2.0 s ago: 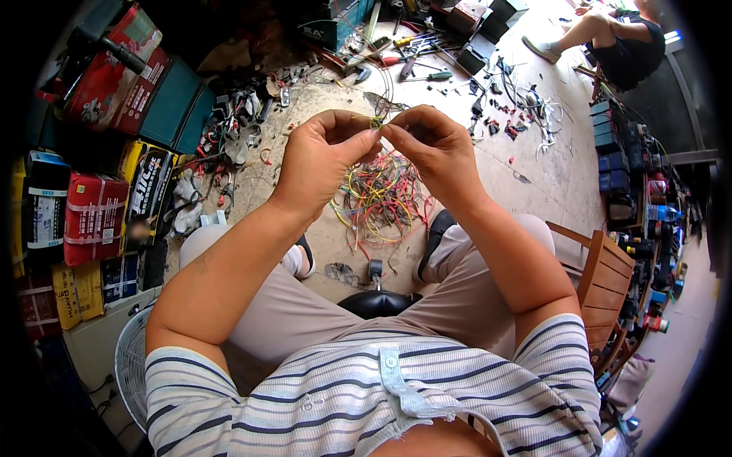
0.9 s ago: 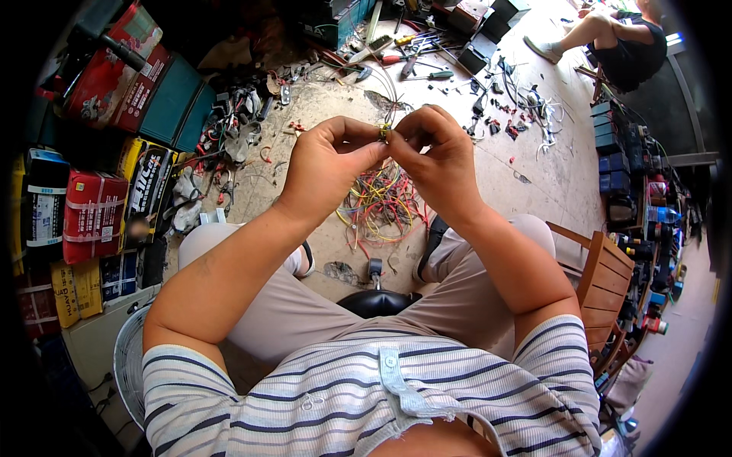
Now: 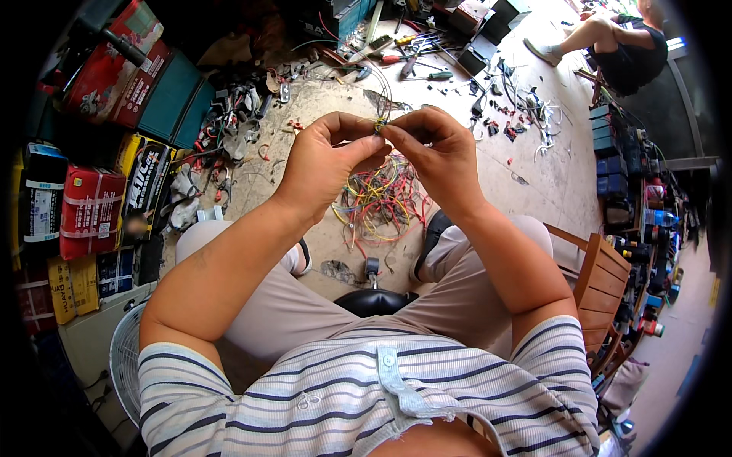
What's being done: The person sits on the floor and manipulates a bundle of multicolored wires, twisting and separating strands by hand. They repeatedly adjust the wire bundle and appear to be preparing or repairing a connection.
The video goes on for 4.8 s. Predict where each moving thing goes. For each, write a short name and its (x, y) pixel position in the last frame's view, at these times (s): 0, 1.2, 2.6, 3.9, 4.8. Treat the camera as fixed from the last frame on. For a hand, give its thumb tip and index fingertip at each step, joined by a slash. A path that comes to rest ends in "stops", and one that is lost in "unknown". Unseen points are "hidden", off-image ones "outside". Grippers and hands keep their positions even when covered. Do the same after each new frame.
small braided wire bundle: (380, 126) (370, 138) (385, 131) (388, 134) (391, 129)
left hand: (377, 138)/(376, 130) (362, 116)/(366, 122) (376, 137)/(381, 123) (382, 147)/(385, 130) (386, 139)/(381, 127)
right hand: (391, 133)/(394, 133) (383, 157)/(386, 145) (396, 140)/(403, 140) (396, 140)/(399, 139) (407, 140)/(414, 132)

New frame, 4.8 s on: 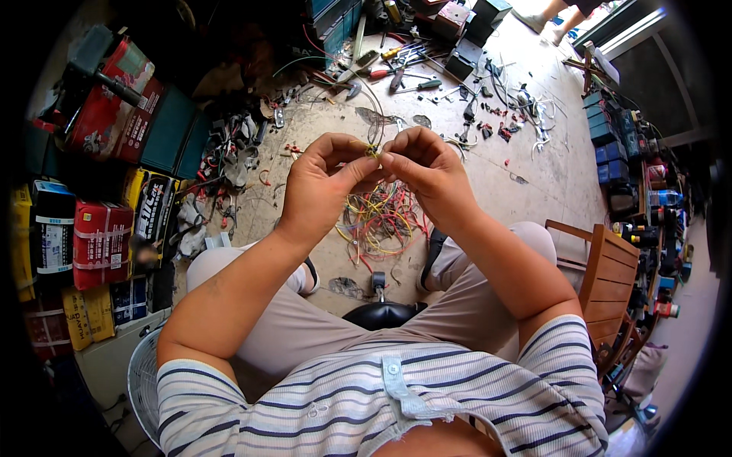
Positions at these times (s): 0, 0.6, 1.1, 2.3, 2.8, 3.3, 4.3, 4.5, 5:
small braided wire bundle: (374, 151) (374, 149) (374, 150) (376, 153) (381, 149) (387, 154) (373, 165) (377, 165) (383, 175)
left hand: (370, 160)/(365, 150) (366, 159)/(366, 148) (368, 160)/(368, 148) (372, 163)/(372, 154) (373, 165)/(374, 152) (375, 165)/(378, 152) (357, 157)/(373, 159) (360, 158)/(372, 156) (369, 175)/(378, 173)

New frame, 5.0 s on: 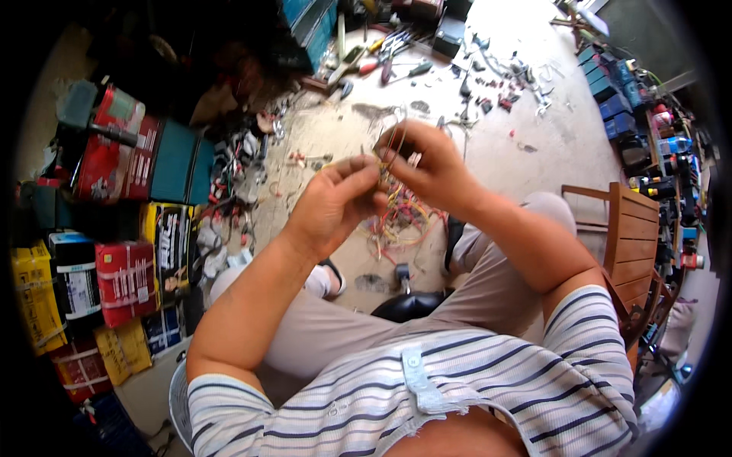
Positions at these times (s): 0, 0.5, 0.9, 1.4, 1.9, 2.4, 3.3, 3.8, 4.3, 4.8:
small braided wire bundle: (383, 167) (387, 149) (374, 132) (370, 122) (365, 123) (360, 125) (372, 141) (375, 146) (387, 149) (395, 153)
left hand: (369, 169)/(378, 165) (376, 155)/(385, 151) (360, 138)/(365, 134) (360, 133)/(360, 122) (357, 132)/(355, 124) (354, 135)/(354, 127) (369, 145)/(366, 135) (376, 152)/(375, 142) (383, 162)/(380, 145) (389, 167)/(389, 142)
right hand: (387, 158)/(387, 152) (384, 139)/(381, 129) (374, 119)/(370, 118) (384, 117)/(377, 117) (385, 127)/(381, 121) (382, 133)/(376, 124) (381, 142)/(372, 131) (379, 137)/(376, 124) (383, 124)/(382, 89) (376, 121)/(375, 91)

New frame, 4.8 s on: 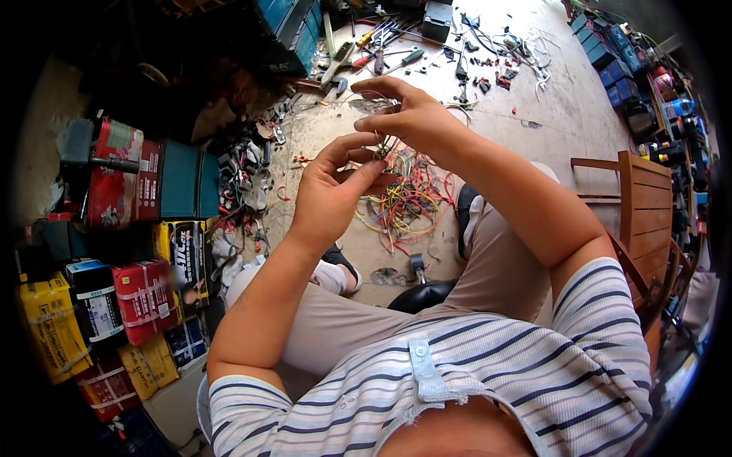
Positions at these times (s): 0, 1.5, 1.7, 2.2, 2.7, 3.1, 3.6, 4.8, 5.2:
small braided wire bundle: (383, 150) (346, 131) (345, 133) (345, 135) (337, 140) (340, 154) (342, 160) (333, 136) (341, 153)
left hand: (378, 164)/(376, 138) (336, 144)/(336, 130) (341, 143)/(340, 135) (339, 144)/(341, 136) (323, 141)/(330, 134) (328, 146)/(341, 140) (328, 148)/(341, 144) (322, 147)/(332, 138) (328, 150)/(341, 143)
right hand: (360, 120)/(357, 88) (357, 130)/(359, 133) (356, 132)/(357, 133) (353, 136)/(357, 140) (353, 138)/(351, 136) (354, 145)/(345, 134) (357, 145)/(346, 140) (352, 138)/(345, 129) (352, 147)/(346, 137)

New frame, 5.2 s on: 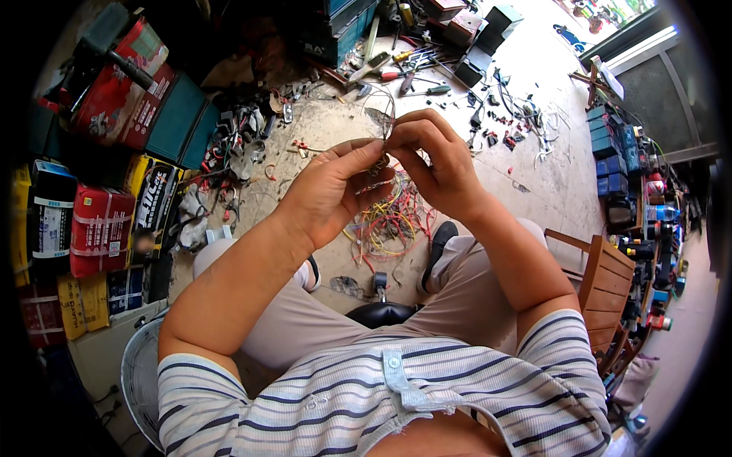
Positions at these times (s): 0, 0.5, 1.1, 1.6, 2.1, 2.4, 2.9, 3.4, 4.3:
small braided wire bundle: (382, 154) (378, 158) (377, 159) (381, 147) (386, 144) (385, 144) (380, 146) (376, 148) (376, 140)

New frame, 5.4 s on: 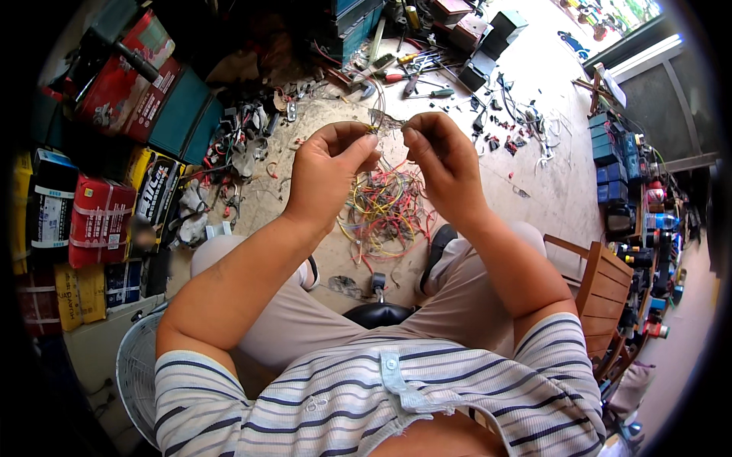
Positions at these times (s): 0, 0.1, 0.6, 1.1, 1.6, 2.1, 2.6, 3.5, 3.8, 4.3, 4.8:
small braided wire bundle: (376, 131) (378, 131) (389, 121) (360, 135) (404, 148) (404, 145) (396, 143) (395, 144) (393, 145) (386, 151) (387, 148)
left hand: (371, 140)/(369, 132) (373, 142)/(372, 133) (360, 128)/(372, 130) (368, 136)/(372, 138) (393, 167)/(392, 157) (385, 164)/(386, 155) (382, 163)/(378, 146) (390, 159)/(381, 141) (387, 153)/(379, 143) (372, 147)/(372, 147) (365, 144)/(373, 151)
right hand: (407, 138)/(407, 134) (412, 132)/(407, 132) (419, 122)/(414, 121) (412, 139)/(399, 156) (419, 133)/(414, 135) (429, 123)/(414, 133) (410, 139)/(401, 143) (408, 145)/(400, 151) (403, 147)/(398, 152) (399, 152)/(394, 158) (398, 149)/(396, 146)

